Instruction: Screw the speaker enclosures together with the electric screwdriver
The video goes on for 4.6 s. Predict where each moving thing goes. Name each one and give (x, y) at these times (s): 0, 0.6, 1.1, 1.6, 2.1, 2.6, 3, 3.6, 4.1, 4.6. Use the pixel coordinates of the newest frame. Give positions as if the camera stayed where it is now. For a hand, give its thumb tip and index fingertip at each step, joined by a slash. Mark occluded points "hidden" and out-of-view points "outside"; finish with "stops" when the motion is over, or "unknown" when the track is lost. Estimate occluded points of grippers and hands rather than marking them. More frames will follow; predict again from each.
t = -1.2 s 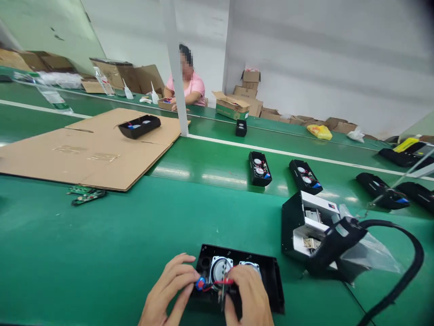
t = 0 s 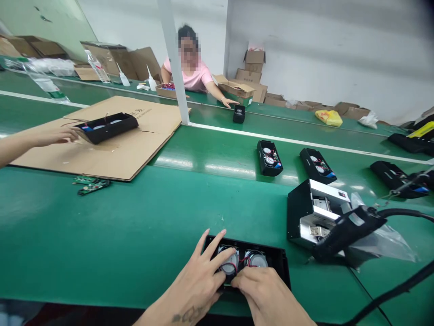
black electric screwdriver: (347, 231) (347, 231) (347, 231) (347, 231) (347, 231) (347, 231) (347, 230) outside (397, 270) outside
black speaker enclosure: (245, 267) (254, 249) (242, 249) (242, 246) (241, 248) (249, 250) (246, 265) (249, 259) stops
left hand: (225, 289)/(221, 279) (228, 280)/(224, 267) (236, 270)/(221, 251) (236, 269)/(225, 254) (233, 271)/(224, 254) (236, 274)/(226, 261) (227, 292)/(220, 280) (232, 288)/(222, 275) stops
right hand: (244, 290)/(229, 294) (245, 272)/(231, 259) (239, 260)/(239, 256) (235, 261)/(235, 255) (234, 265)/(238, 258) (240, 266)/(230, 252) (334, 232)/(340, 222) (395, 234)/(421, 239) (346, 253)/(356, 242) (352, 308)/(355, 296)

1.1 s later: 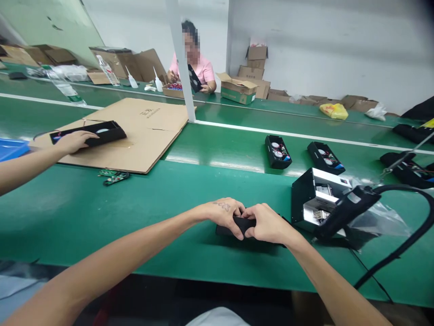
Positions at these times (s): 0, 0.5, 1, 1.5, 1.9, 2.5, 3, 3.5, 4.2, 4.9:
black electric screwdriver: (347, 210) (347, 210) (347, 210) (347, 210) (346, 210) outside (387, 236) (391, 270) (374, 265) (347, 268)
black speaker enclosure: (250, 227) (250, 226) (248, 227) (256, 229) (253, 244) (256, 240) stops
left hand: (245, 244)/(231, 230) (245, 243)/(235, 232) (242, 245)/(233, 232) (245, 248)/(235, 239) (237, 266)/(230, 256) (242, 262)/(232, 252) (242, 263)/(234, 251) stops
right hand: (248, 236)/(247, 233) (243, 238)/(244, 234) (243, 241)/(246, 235) (249, 242)/(239, 231) (334, 212)/(340, 205) (386, 206)/(410, 210) (343, 225)/(353, 217) (341, 254)/(345, 246) (325, 251)/(328, 244) (306, 253)/(314, 260)

